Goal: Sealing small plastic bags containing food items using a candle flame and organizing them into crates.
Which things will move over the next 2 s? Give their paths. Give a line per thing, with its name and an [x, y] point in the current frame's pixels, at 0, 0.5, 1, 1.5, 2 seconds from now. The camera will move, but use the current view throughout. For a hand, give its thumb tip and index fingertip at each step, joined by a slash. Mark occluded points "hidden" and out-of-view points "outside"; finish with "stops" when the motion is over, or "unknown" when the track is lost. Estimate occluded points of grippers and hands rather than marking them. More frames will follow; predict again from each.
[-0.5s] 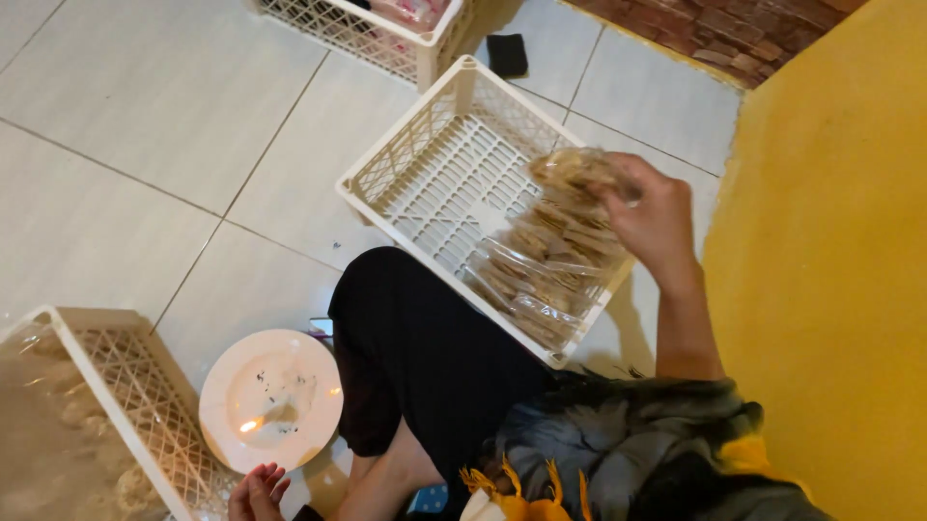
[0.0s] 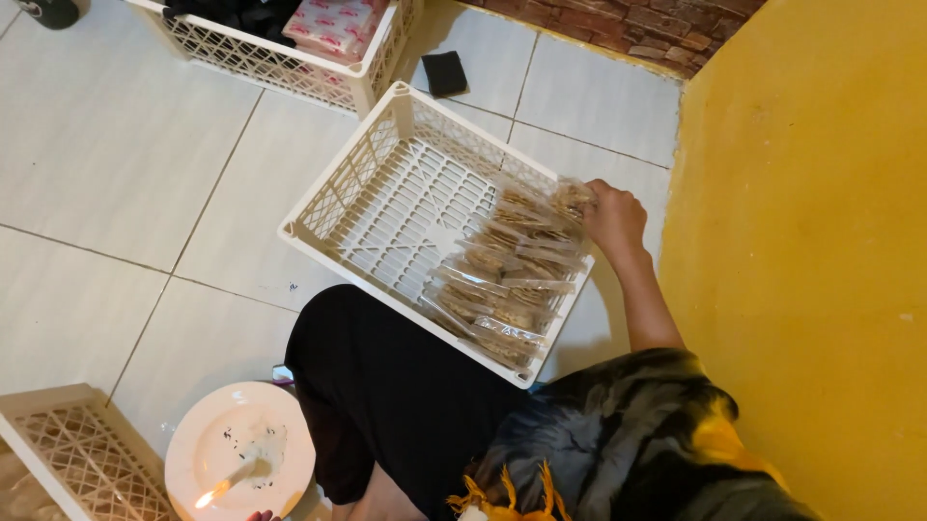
small clear plastic bag of brown snacks: [571, 200] [563, 217] [555, 223] [555, 227] [562, 226]
right hand: [589, 209]/[586, 194] [578, 225]/[573, 213] [573, 232]/[567, 218] [551, 241]/[566, 230] [450, 197]/[456, 187]

